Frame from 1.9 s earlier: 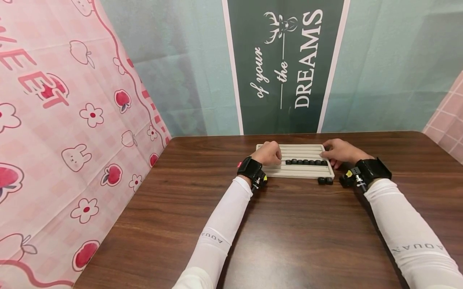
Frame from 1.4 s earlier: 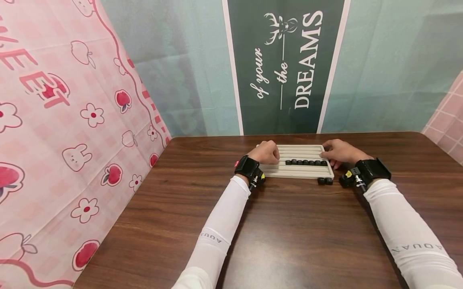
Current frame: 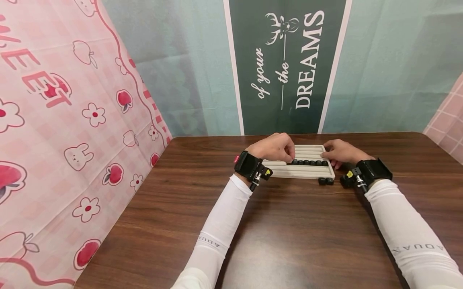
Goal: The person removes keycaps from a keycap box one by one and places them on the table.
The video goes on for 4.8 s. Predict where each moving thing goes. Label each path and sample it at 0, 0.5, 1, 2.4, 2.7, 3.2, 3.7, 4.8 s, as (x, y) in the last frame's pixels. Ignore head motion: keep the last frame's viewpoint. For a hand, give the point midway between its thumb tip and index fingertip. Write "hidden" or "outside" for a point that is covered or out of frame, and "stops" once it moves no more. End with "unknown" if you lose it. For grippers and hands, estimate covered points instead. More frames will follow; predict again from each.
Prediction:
black keycap: hidden hidden (315, 155) (316, 175) (316, 176) stops
left hand: (298, 162) (315, 158) (331, 163) (325, 179) stops

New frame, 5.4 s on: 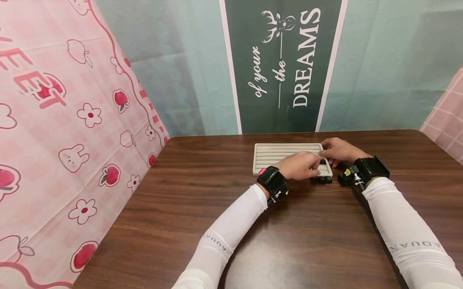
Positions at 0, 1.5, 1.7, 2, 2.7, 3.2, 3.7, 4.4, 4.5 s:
left hand: (323, 173) (299, 151) (297, 149) (294, 150) (296, 160) (295, 164) (293, 163) (289, 161) (290, 160)

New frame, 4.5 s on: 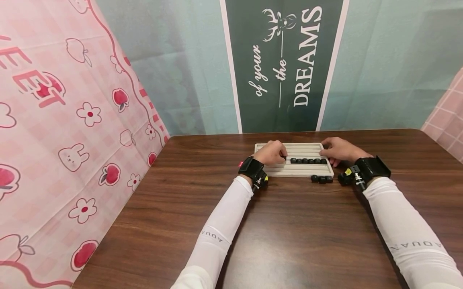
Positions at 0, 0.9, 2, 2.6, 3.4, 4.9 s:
black keycap: (284, 157) hidden (303, 168) (310, 168) (308, 174) (309, 177)
left hand: (290, 160) (286, 163) (310, 172) (317, 172) (314, 179) (316, 180)

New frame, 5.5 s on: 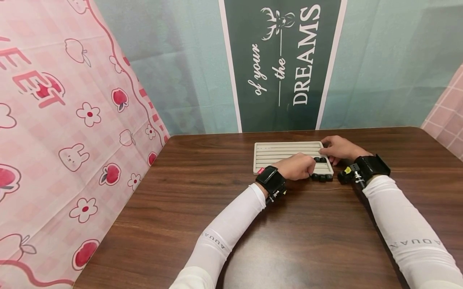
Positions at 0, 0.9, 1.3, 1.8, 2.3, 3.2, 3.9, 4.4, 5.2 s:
left hand: (314, 175) (313, 172) (305, 171) (293, 158) (293, 148) (300, 159) (298, 161) (299, 160) (305, 159)

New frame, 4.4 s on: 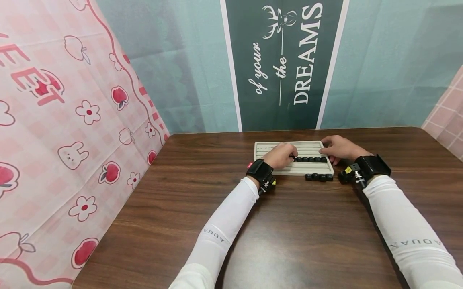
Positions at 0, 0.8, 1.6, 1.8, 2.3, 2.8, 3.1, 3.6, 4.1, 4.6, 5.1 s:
black keycap: (292, 157) (296, 157) (296, 170) (298, 173) (305, 172) (304, 172) (303, 174) stops
left hand: (300, 159) (306, 158) (303, 173) (304, 175) (312, 174) (312, 176) (311, 178) (307, 179) (312, 178) (312, 172) (308, 163)

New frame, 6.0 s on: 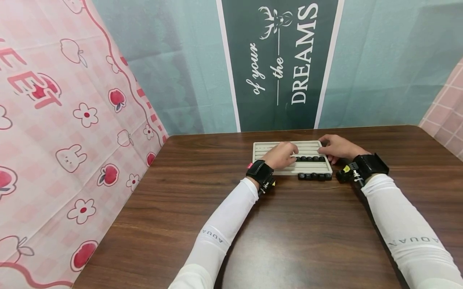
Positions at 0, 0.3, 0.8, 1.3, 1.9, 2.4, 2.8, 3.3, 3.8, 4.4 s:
black keycap: (298, 159) (298, 159) (297, 157) (298, 157) (297, 157) (292, 150) (290, 153) (297, 167) (297, 173) (297, 174)
left hand: (303, 156) (302, 160) (303, 161) (302, 160) (301, 157) (295, 150) (296, 156) (303, 169) (303, 176) (306, 178)

